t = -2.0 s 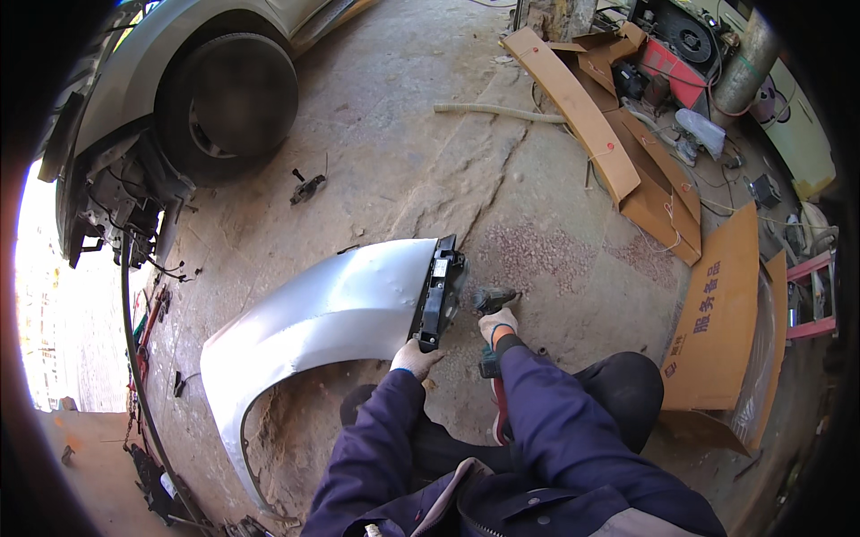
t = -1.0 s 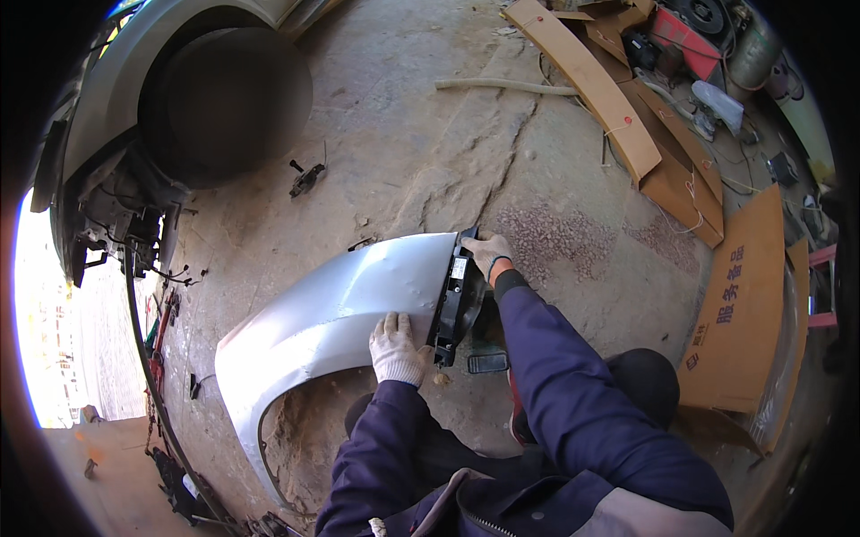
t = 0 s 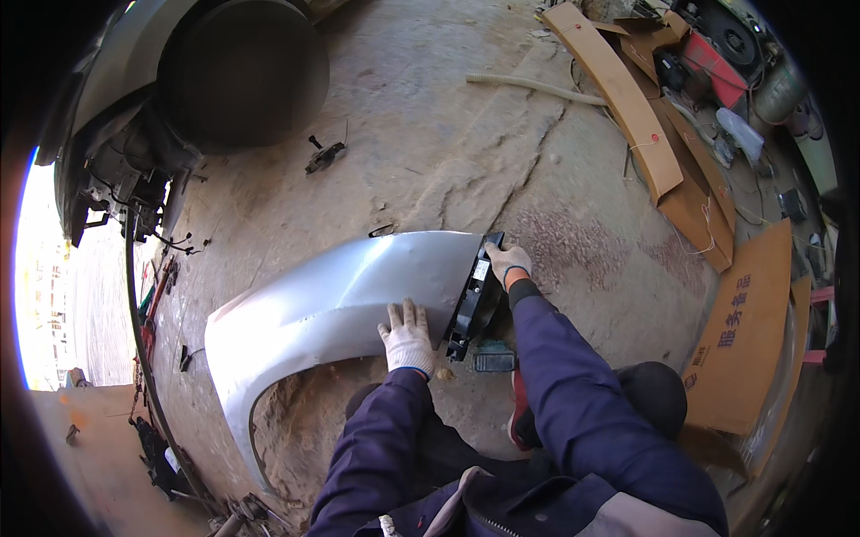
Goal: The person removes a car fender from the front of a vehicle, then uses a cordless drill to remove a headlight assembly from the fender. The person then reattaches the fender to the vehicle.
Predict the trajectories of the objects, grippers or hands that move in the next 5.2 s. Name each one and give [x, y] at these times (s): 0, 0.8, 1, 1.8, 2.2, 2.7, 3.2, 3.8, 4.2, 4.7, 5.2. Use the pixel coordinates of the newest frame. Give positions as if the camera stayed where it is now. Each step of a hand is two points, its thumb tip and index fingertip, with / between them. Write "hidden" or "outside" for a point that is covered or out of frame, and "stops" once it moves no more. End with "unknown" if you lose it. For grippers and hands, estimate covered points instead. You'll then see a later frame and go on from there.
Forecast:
silver car fender: [339, 302] [337, 301] [338, 297] [339, 297] [339, 298] [340, 299] [334, 294] [306, 306] [300, 320] [299, 319] [290, 322]
black plastic bracket with white label: [474, 295] [472, 297] [472, 298] [476, 300] [476, 300] [478, 301] [454, 288] [410, 287] [419, 308] [435, 301] [462, 294]
right hand: [486, 243]/[496, 250] [485, 277]/[498, 278] [469, 286]/[490, 284] [480, 284]/[487, 290] [481, 282]/[487, 285] [480, 284]/[480, 285] [459, 255]/[470, 258] [515, 214]/[492, 228] [498, 238]/[459, 237] [486, 263]/[494, 234] [504, 240]/[466, 242]

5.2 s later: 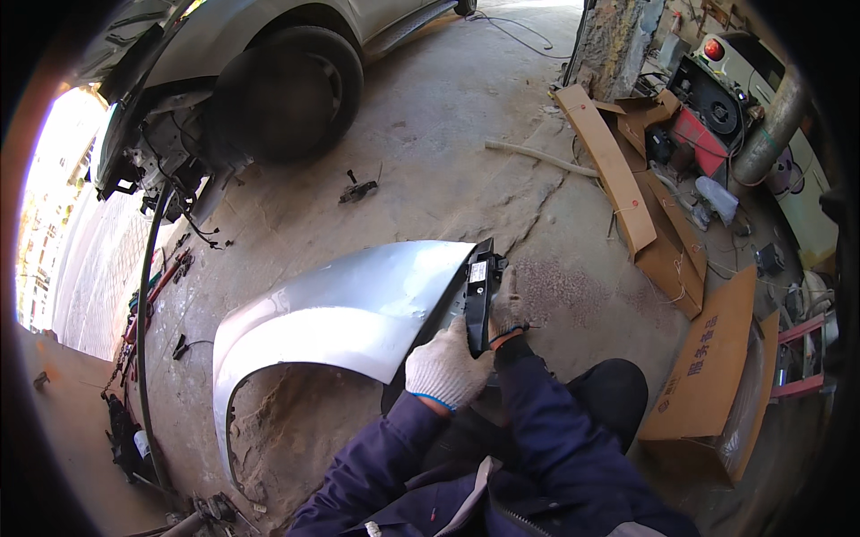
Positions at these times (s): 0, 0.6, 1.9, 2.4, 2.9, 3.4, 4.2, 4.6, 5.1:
silver car fender: [333, 306] [336, 308] [346, 307] [338, 304] [338, 307] [361, 322] [374, 332] stops
black plastic bracket with white label: [477, 302] [455, 314] [468, 309] [444, 302] [447, 310] [479, 328] [494, 342] [497, 343] [503, 349]
left hand: [486, 355]/[458, 327] [439, 361]/[428, 329] [473, 351]/[457, 316] [442, 339]/[439, 311] [427, 351]/[425, 308] [476, 363]/[449, 339] [502, 373]/[472, 353] [511, 363]/[476, 369] [484, 365]/[483, 360]
right hand: [510, 269]/[480, 269] [509, 273]/[483, 286] [504, 277]/[482, 282] [494, 280]/[489, 294] [509, 275]/[495, 276] [515, 280]/[511, 283] [520, 285]/[517, 284] [529, 283]/[525, 286] [518, 341]/[519, 336]

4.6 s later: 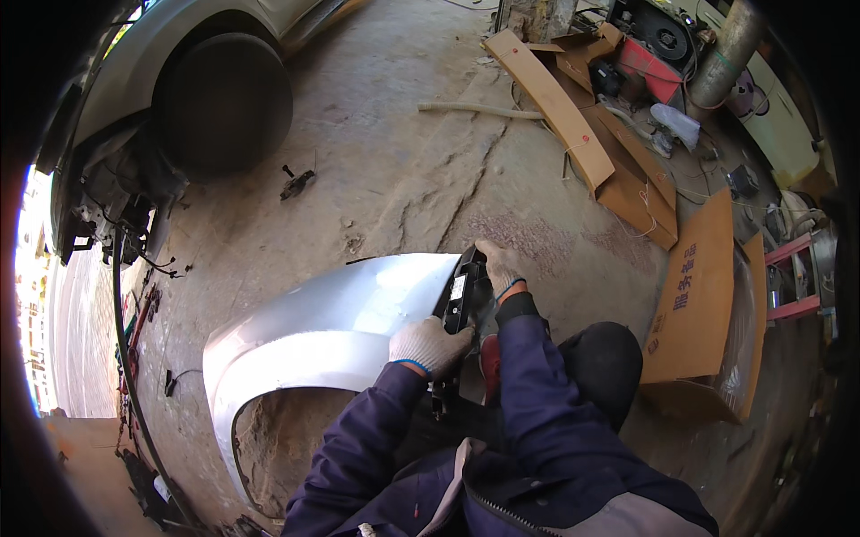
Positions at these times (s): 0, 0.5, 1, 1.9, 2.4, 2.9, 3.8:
silver car fender: [320, 329] [325, 325] [321, 328] [323, 328] [319, 326] [322, 325] [217, 355]
black plastic bracket with white label: [454, 311] [460, 318] [459, 323] [480, 324] [457, 325] [489, 319] [582, 212]
left hand: [470, 332]/[437, 343] [443, 338]/[443, 332] [430, 342]/[414, 312] [432, 339]/[405, 306] [428, 335]/[399, 306] [427, 338]/[401, 306] [411, 306]/[400, 303]
right hand: [479, 241]/[476, 245] [473, 307]/[476, 301] [448, 319]/[445, 320] [470, 305]/[464, 317] [454, 309]/[445, 314] [477, 297]/[473, 309] [575, 218]/[561, 209]

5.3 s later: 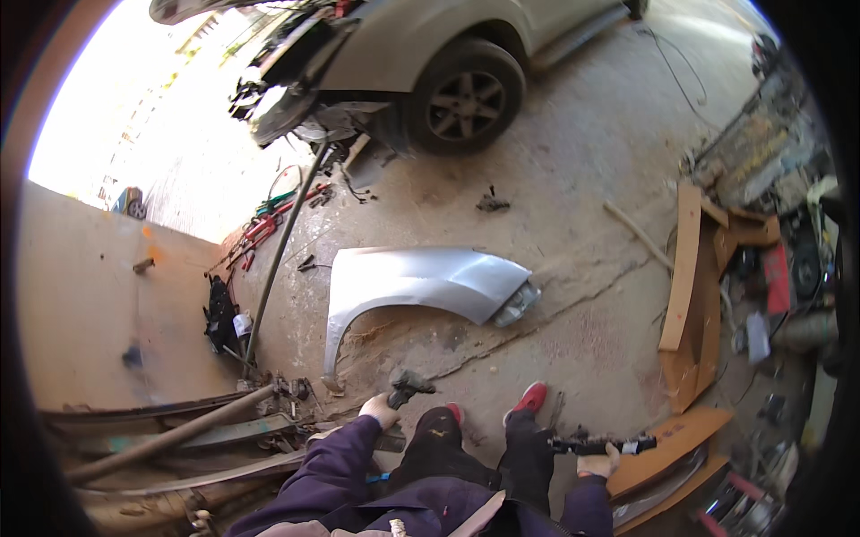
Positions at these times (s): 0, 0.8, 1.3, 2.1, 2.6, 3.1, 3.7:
black plastic bracket with white label: [601, 444] [530, 330] [327, 239] [291, 219] [273, 209] [264, 214] [247, 175]
teal cordless drill: [402, 395] [322, 461] [296, 467] [229, 383] [184, 334] [193, 343] [170, 260]
left hand: [399, 415]/[391, 403] [340, 471]/[337, 472] [322, 482]/[322, 477] [241, 395]/[240, 398] [195, 346]/[194, 348] [201, 356]/[202, 363] [176, 271]/[173, 275]
right hand: [609, 444]/[609, 435] [535, 324]/[533, 323] [324, 244]/[326, 240] [323, 250]/[330, 247] [270, 215]/[275, 211] [260, 218]/[264, 219] [242, 183]/[247, 183]

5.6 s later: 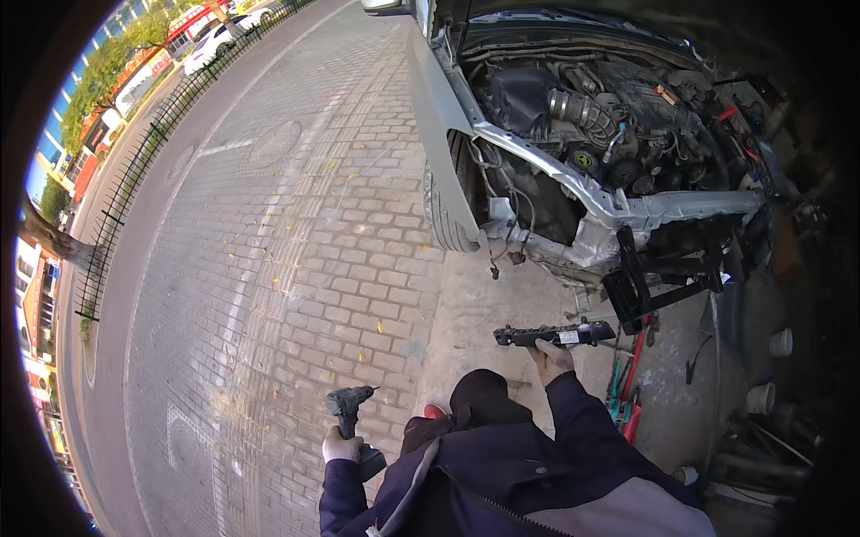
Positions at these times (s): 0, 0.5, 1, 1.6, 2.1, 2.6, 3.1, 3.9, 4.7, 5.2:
black plastic bracket with white label: [554, 336] [482, 293] [470, 282] [455, 289] [468, 276] [473, 274] [471, 269] [480, 226] stops
teal cordless drill: [349, 424] [311, 316] [324, 259] [371, 252] [393, 264] [386, 269] [387, 258] stops
left hand: [361, 443]/[350, 439] [308, 330]/[302, 322] [318, 269]/[317, 263] [365, 256]/[366, 252] [387, 271]/[387, 266] [393, 269]/[390, 267] [438, 179]/[459, 179] [446, 177]/[469, 179] [438, 176]/[456, 173] [438, 177]/[456, 174]
right hand: [538, 343]/[540, 333] [467, 295]/[473, 286] [458, 279]/[466, 275] [455, 291]/[457, 287] [476, 282]/[475, 276] [476, 280]/[481, 273] [461, 263]/[469, 259] [466, 224]/[477, 217] [462, 225]/[472, 222] [464, 226]/[474, 223]

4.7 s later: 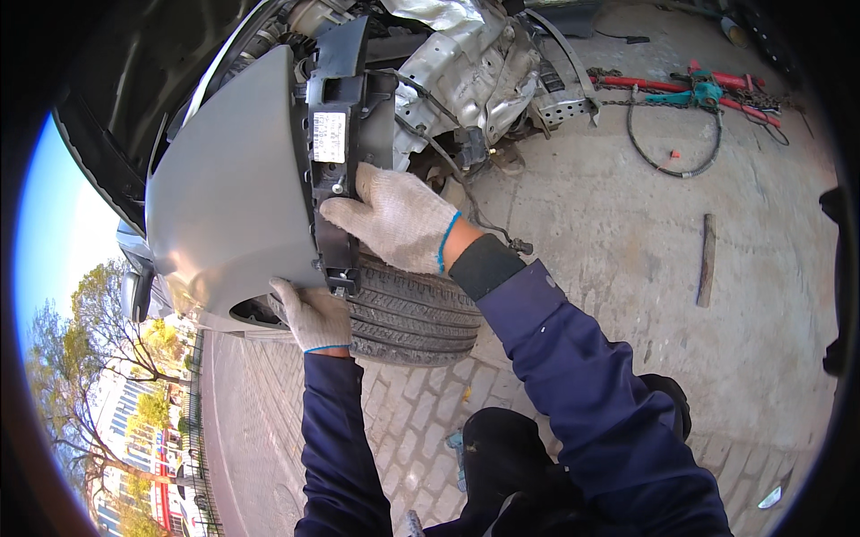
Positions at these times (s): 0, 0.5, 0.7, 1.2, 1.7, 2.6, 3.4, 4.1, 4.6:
black plastic bracket with white label: [333, 168] [339, 168] [337, 167] [341, 166] [338, 164] [343, 163] [355, 153] [347, 154] [347, 157]
right hand: [331, 207]/[349, 202] [339, 209]/[359, 203] [336, 207]/[353, 205] [350, 199]/[362, 201] [346, 205]/[356, 204] [372, 229]/[352, 219] [364, 259]/[370, 250] [353, 261]/[378, 254] [354, 259]/[376, 256]

